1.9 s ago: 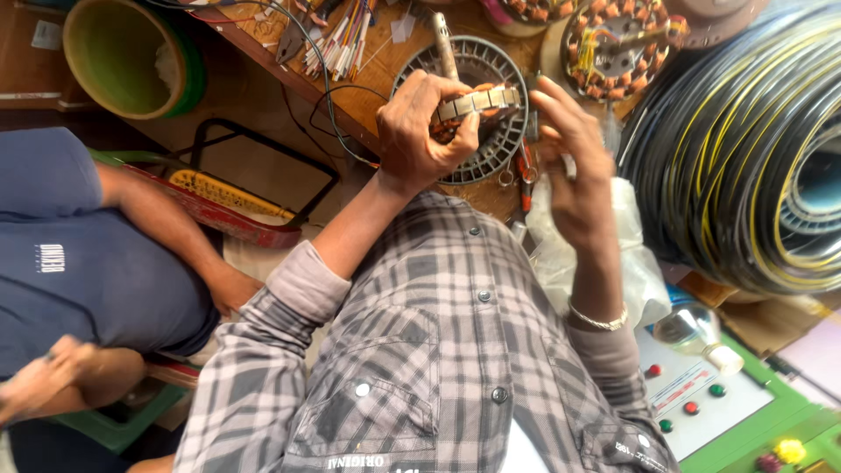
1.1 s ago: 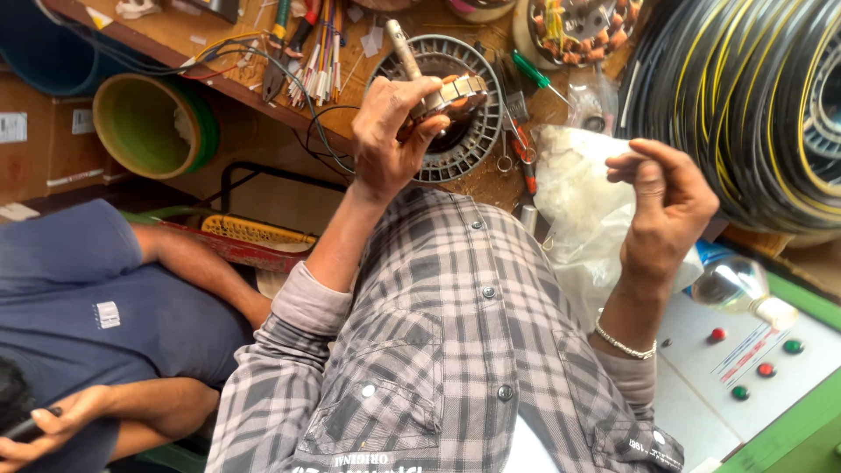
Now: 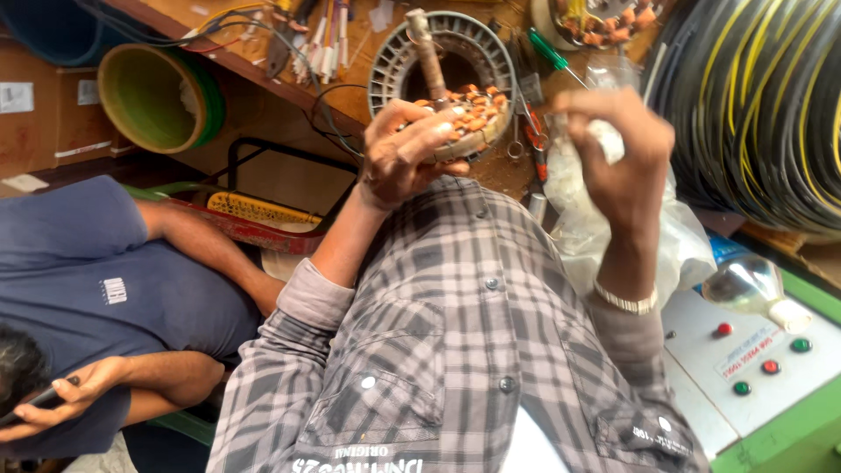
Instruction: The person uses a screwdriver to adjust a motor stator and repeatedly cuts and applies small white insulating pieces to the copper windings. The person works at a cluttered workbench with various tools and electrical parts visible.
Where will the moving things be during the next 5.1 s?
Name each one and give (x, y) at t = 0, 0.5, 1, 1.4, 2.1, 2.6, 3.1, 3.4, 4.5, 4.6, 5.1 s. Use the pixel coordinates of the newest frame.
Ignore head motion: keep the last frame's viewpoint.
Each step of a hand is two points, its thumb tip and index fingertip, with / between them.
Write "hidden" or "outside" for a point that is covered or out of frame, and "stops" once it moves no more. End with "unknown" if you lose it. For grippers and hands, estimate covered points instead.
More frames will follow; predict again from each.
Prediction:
copper-wound motor stator with shaft: (457, 121) (449, 127) (450, 113) (445, 114) (433, 112) (436, 99) (427, 92) (428, 95) (433, 89) (426, 91) (427, 93)
green-handled screwdriver: (555, 58) (543, 52) (619, 97) (584, 100) (524, 82) (555, 42) (564, 107) (549, 86) (522, 68) stops
left hand: (469, 171)/(445, 128) (474, 160)/(431, 113) (468, 130)/(449, 90) (462, 131)/(445, 96) (460, 137)/(453, 88) (446, 121)/(432, 70) (442, 112)/(412, 34) (424, 119)/(404, 94) (443, 111)/(427, 51) (440, 109)/(431, 61) (439, 107)/(435, 66)
right hand: (575, 125)/(570, 106) (552, 72)/(556, 35) (580, 116)/(607, 62) (522, 102)/(567, 81) (477, 101)/(516, 73) (520, 61)/(550, 24) (541, 122)/(556, 99) (529, 102)/(547, 75) (464, 128)/(460, 89) (457, 122)/(444, 89) (477, 110)/(445, 107)

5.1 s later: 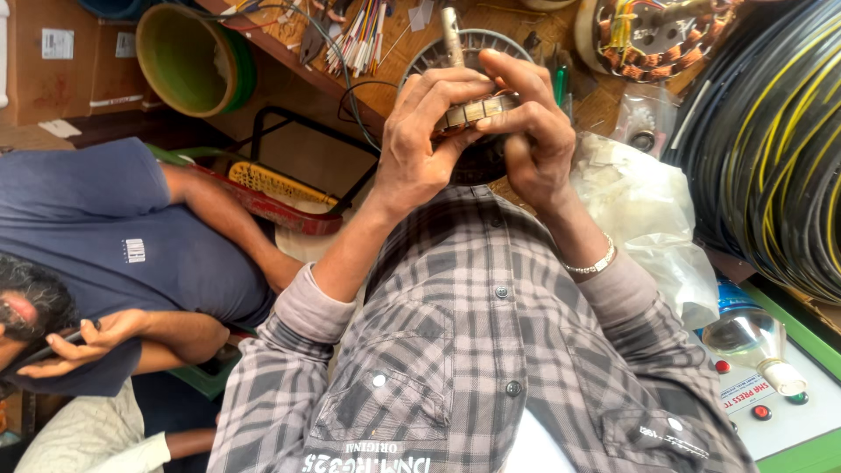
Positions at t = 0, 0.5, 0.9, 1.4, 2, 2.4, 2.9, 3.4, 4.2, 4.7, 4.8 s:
metal scissors: (540, 148) (540, 148) (540, 148) (561, 143) (583, 137) (598, 134) (600, 137) (624, 163) (686, 177) (642, 161) (638, 161)
small white insulating piece: hidden hidden hidden hidden (405, 119) (414, 113) (407, 108) (403, 112) (354, 121) (341, 150) (362, 166)
left hand: (479, 125)/(483, 87) (469, 146)/(458, 90) (448, 214)/(450, 161) (297, 94)/(321, 101) (405, 124)/(394, 107) (412, 112)/(398, 106) (404, 116)/(396, 113) (401, 116)/(396, 106) (351, 117)/(358, 114) (342, 159)/(334, 131) (356, 169)/(362, 150)
right hand: (515, 132)/(486, 127) (521, 158)/(496, 140) (734, 343)/(739, 329) (556, 187)/(553, 178) (552, 141)/(576, 106) (587, 157)/(596, 139) (589, 188)/(597, 172) (600, 184)/(615, 165) (614, 199)/(643, 186) (580, 196)/(599, 175) (575, 202)/(593, 179)

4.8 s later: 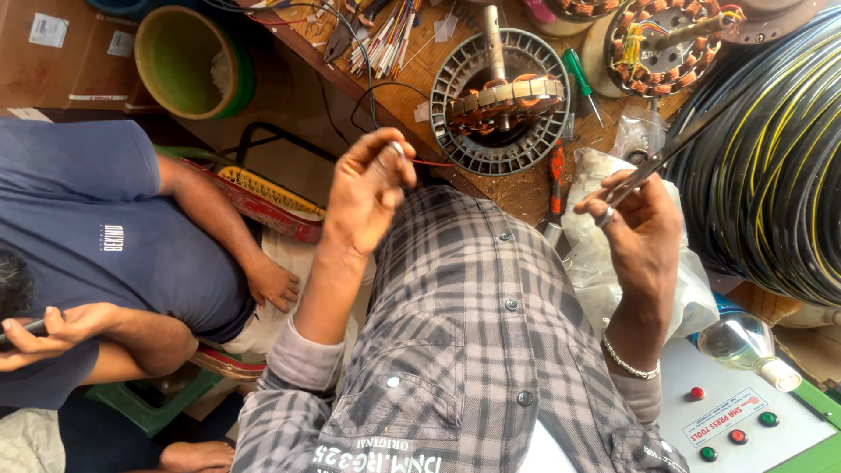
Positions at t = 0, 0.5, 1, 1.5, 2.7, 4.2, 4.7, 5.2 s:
metal scissors: (657, 160) (598, 177) (562, 182) (562, 177) (543, 179) (597, 135) stops
small white insulating piece: (397, 148) (512, 161) (557, 124) (560, 130) (546, 130) (538, 191) (548, 187) (559, 172)
left hand: (392, 149)/(398, 134) (500, 156)/(506, 145) (552, 112)/(557, 102) (556, 120)/(557, 111) (547, 115)/(550, 109) (529, 192)/(530, 187) (539, 189)/(538, 184) (556, 181)/(555, 164)
right hand: (590, 203)/(607, 183) (553, 236)/(560, 205) (535, 284)/(516, 222) (531, 279)/(510, 220) (514, 268)/(500, 227) (541, 199)/(554, 193) (553, 194)/(563, 176) (570, 173)/(565, 169)

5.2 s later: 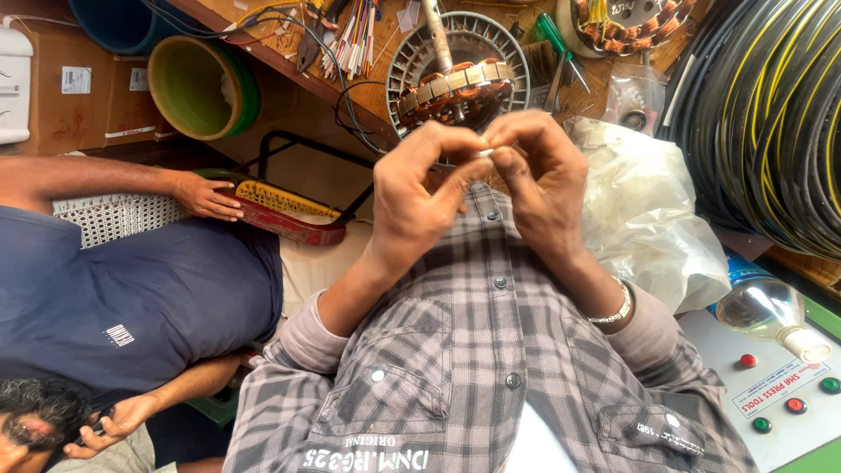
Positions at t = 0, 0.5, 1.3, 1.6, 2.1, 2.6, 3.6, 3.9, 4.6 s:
copper-wound motor stator with shaft: (455, 92) (455, 92) (455, 92) (455, 92) (455, 92) (455, 92) (439, 85) (435, 84) (435, 92)
small white insulating piece: (485, 152) (483, 140) (466, 183) (465, 186) (465, 162) (465, 181) (482, 91) (460, 83) (452, 100)
left hand: (482, 163)/(476, 146) (481, 163)/(479, 144) (461, 190)/(460, 179) (457, 190)/(459, 182) (460, 164)/(451, 163) (453, 186)/(446, 176) (447, 142)/(428, 95) (454, 105)/(439, 47) (450, 104)/(447, 61)
right hand: (495, 153)/(496, 146) (491, 152)/(484, 140) (466, 185)/(474, 183) (472, 188)/(471, 183) (474, 163)/(476, 154) (469, 183)/(476, 167) (491, 77)/(499, 81) (477, 74)/(477, 78) (466, 98)/(464, 90)

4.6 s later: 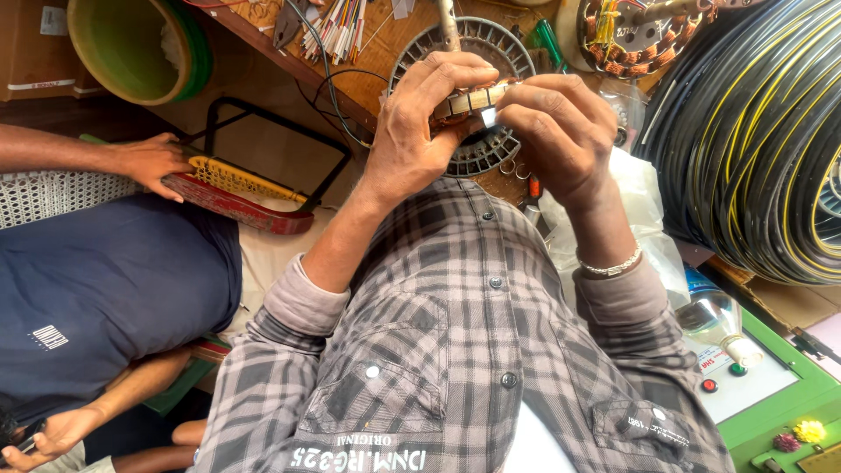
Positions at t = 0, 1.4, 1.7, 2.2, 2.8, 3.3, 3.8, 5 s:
small white insulating piece: (489, 117) (467, 110) (466, 113) (469, 122) (467, 122) (469, 118) (466, 114) (458, 120)
left hand: (480, 118)/(490, 75) (465, 113)/(479, 68) (455, 120)/(471, 64) (461, 127)/(471, 79) (468, 125)/(478, 79) (467, 124)/(473, 76) (465, 123)/(471, 75) (464, 122)/(451, 88)
right hand: (502, 117)/(506, 110) (489, 114)/(479, 114) (482, 112)/(486, 111) (484, 129)/(480, 122) (479, 128)/(468, 127) (486, 119)/(483, 116) (478, 112)/(482, 109) (458, 117)/(467, 71)

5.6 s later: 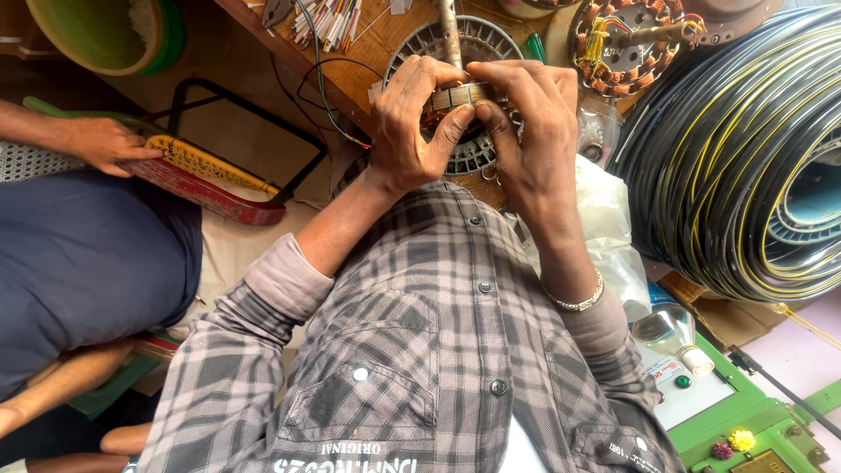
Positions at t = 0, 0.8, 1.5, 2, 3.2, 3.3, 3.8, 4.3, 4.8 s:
copper-wound motor stator with shaft: (459, 97) (468, 104) (468, 108) (470, 109) (477, 99) (473, 92) stops
metal scissors: (491, 171) (491, 171) (491, 171) (491, 171) (491, 171) (491, 171) (482, 169) (560, 110) (562, 108)
left hand: (474, 107)/(459, 81) (482, 111)/(478, 82) (473, 125)/(460, 94) (477, 124)/(463, 86) (475, 124)/(489, 63) (446, 113)/(442, 58) (370, 105)/(363, 97) (384, 92)/(375, 85) (362, 92)/(361, 87)
right hand: (480, 104)/(476, 65) (554, 159)/(549, 147) (569, 155)/(564, 144) (570, 152)/(562, 143) (561, 157)/(556, 151) (551, 153)/(548, 146) (495, 163)/(531, 126) (558, 114)/(572, 93) (552, 123)/(565, 103)

